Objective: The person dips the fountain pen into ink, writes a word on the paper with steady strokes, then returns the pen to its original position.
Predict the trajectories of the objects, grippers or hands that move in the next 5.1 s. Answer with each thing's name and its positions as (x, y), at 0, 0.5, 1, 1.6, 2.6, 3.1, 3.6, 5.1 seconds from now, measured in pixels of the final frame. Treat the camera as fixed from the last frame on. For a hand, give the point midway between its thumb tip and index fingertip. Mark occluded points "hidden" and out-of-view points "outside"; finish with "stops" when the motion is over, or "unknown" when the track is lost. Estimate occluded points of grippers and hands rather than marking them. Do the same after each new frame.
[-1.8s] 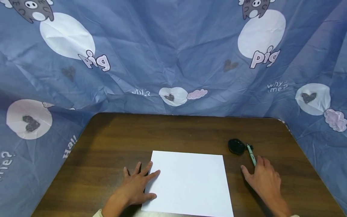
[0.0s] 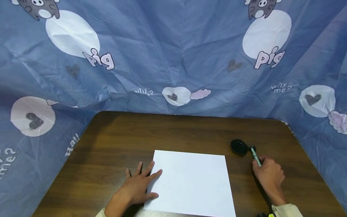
mint green fountain pen: (255, 156) (262, 154) (268, 154) (271, 157) (263, 156) (254, 155) (250, 154) (240, 155)
right hand: (252, 158) (257, 151) (262, 148) (262, 147) (250, 147) (242, 147) (239, 148) (228, 148)

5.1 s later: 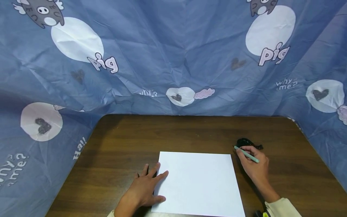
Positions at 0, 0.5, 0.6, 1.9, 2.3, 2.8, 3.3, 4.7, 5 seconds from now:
mint green fountain pen: (247, 154) (231, 157) (228, 158) (187, 168) (185, 170) (185, 169) (187, 169) (210, 173) (217, 173)
right hand: (234, 147) (219, 151) (215, 152) (178, 164) (176, 166) (177, 165) (178, 165) (199, 168) (206, 168)

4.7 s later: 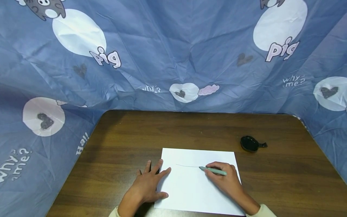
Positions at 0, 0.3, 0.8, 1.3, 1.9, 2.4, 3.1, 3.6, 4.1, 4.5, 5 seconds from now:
mint green fountain pen: (213, 171) (220, 171) (231, 172) (232, 173) (230, 167) (209, 163) (208, 163) (208, 164) (208, 168) (205, 176) (194, 192)
right hand: (202, 166) (209, 166) (218, 166) (220, 167) (217, 161) (200, 157) (198, 159) (198, 159) (198, 163) (195, 171) (183, 186)

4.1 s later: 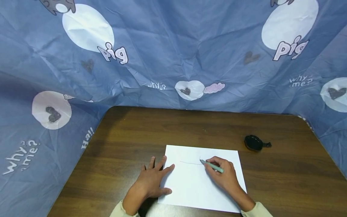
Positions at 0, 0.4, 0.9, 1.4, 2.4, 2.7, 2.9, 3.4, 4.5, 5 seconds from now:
mint green fountain pen: (212, 166) (209, 174) (198, 190) (194, 193) (209, 173) (209, 173) (209, 173) (211, 175) (234, 191) (236, 193)
right hand: (202, 161) (198, 168) (187, 183) (184, 186) (200, 166) (200, 167) (200, 167) (202, 168) (221, 184) (223, 185)

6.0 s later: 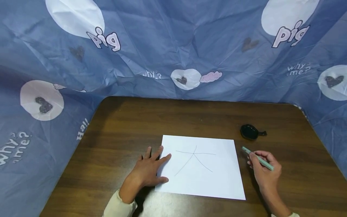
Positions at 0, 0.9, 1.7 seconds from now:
mint green fountain pen: (258, 159) (273, 141) (265, 138)
right hand: (247, 151) (265, 136) (261, 141)

